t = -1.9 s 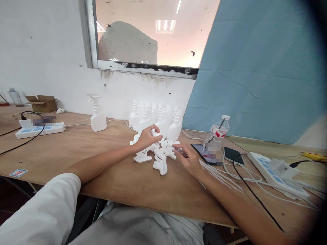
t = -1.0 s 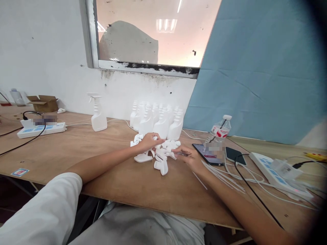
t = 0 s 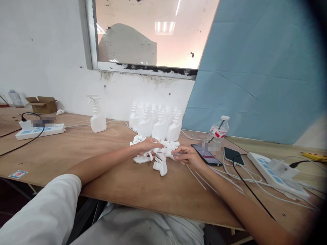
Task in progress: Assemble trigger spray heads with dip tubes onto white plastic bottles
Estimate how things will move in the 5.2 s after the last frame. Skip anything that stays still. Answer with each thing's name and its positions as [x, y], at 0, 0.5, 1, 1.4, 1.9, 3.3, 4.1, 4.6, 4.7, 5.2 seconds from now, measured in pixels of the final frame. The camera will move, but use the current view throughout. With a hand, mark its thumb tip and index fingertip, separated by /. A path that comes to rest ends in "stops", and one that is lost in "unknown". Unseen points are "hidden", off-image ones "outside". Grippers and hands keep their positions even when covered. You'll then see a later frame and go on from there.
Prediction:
white trigger spray head: [156, 146] [156, 147] [155, 145] [154, 142] [154, 141] [156, 147] [155, 141] [153, 136] [153, 136] [158, 148]
thin translucent dip tube: [183, 161] [183, 161] [184, 162] [184, 161] [184, 161] [184, 161] [176, 153] [177, 145] [178, 141] [178, 139]
left hand: [167, 148]/[160, 149] [167, 147]/[159, 149] [165, 141]/[159, 145] [164, 141]/[158, 143] [163, 141]/[158, 143] [163, 145]/[156, 144] [160, 133]/[156, 139] [161, 135]/[157, 134] [160, 136]/[158, 134] [162, 154]/[166, 149]
right hand: [176, 158]/[175, 154] [176, 157]/[175, 153] [175, 155]/[175, 152] [175, 156]/[173, 153] [175, 155]/[172, 153] [176, 158]/[173, 154] [170, 153]/[172, 149] [174, 147]/[176, 144] [177, 145]/[179, 141] [179, 143]/[178, 143]

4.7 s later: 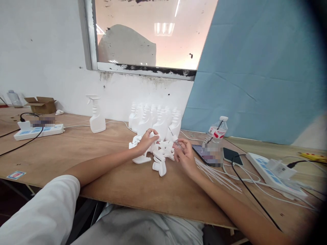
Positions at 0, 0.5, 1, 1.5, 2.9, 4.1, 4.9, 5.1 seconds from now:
white plastic bottle: [98, 122] [98, 122] [98, 122] [102, 118] [166, 152] [155, 141] [159, 132] [161, 128]
white trigger spray head: [93, 99] [93, 99] [93, 99] [101, 97] [205, 130] [198, 145] [200, 137] [202, 138]
white trigger spray head: [153, 137] [157, 149] [154, 147] [154, 147] hidden hidden hidden hidden
white screw collar: hidden [179, 138] [177, 141] [178, 139] hidden [202, 139] hidden hidden
left hand: [159, 137]/[157, 134] [161, 154]/[165, 150] [102, 99]/[98, 97] [105, 123]/[99, 121] [157, 156]/[157, 148] [138, 130]/[150, 139] [143, 121]/[149, 121] [144, 124]/[148, 113]
right hand: [176, 146]/[179, 142] [178, 144]/[177, 143] [174, 147]/[173, 145] [176, 145]/[174, 144] [196, 136]/[197, 136] [187, 151]/[193, 143] [188, 143]/[194, 139] [188, 141]/[195, 139]

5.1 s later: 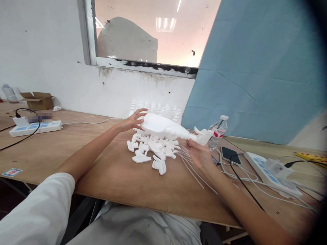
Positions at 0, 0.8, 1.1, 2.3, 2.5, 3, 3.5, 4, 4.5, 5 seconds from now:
white plastic bottle: [162, 127] [140, 143] [141, 144] [126, 119] stops
white trigger spray head: [203, 137] [197, 137] [195, 137] [192, 138] [192, 138] [193, 137] [193, 138] [194, 140] [168, 159] [155, 156]
white trigger spray head: [141, 158] [133, 198] [126, 216] [126, 216] [126, 216] hidden hidden hidden [145, 156] hidden
white trigger spray head: [131, 146] [117, 142] stops
thin translucent dip tube: hidden [179, 139] [178, 140] [175, 140] [175, 140] [176, 140] [177, 140] [180, 141] [184, 143] [187, 144]
left hand: [144, 122]/[148, 110] [142, 149]/[153, 135] [140, 152]/[150, 140] [130, 125]/[122, 115] [131, 111]/[129, 107] [114, 244]/outside [153, 243]/outside [150, 173]/[152, 168] [163, 178]/[161, 166] [150, 151]/[152, 155]
right hand: [189, 140]/[196, 138] [186, 142]/[191, 138] [185, 142]/[190, 138] [184, 142]/[188, 144] [183, 142]/[188, 144] [185, 141]/[190, 145] [184, 140]/[188, 144] [182, 141]/[187, 138] [167, 159]/[170, 152] [165, 157]/[163, 149]

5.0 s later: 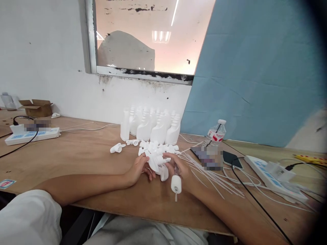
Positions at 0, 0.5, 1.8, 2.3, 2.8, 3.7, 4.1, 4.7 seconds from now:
white trigger spray head: [156, 162] [156, 163] [146, 157] [145, 158] [144, 151] [144, 154] [142, 151] [144, 153]
white screw collar: [176, 184] [177, 177] [193, 150] hidden hidden hidden hidden hidden
left hand: [151, 157]/[153, 161] [154, 158]/[155, 160] [147, 150]/[147, 153] [148, 149]/[148, 155] [150, 153]/[147, 151] [147, 147]/[145, 151] [145, 146]/[145, 146] [145, 146]/[148, 152]
right hand: [167, 163]/[164, 155] [164, 165]/[167, 168] [183, 147]/[185, 151] [169, 162]/[165, 161] [168, 166]/[164, 165] [164, 166]/[162, 164] [166, 163]/[164, 160] [167, 163]/[165, 161]

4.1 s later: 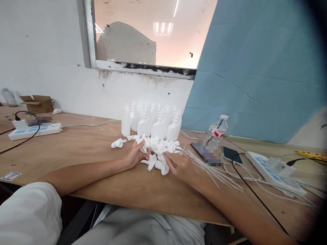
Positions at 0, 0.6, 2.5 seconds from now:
white trigger spray head: [143, 146] [145, 148] [135, 141]
right hand: [166, 158]/[164, 155] [168, 158]/[165, 155] [186, 148]/[188, 153]

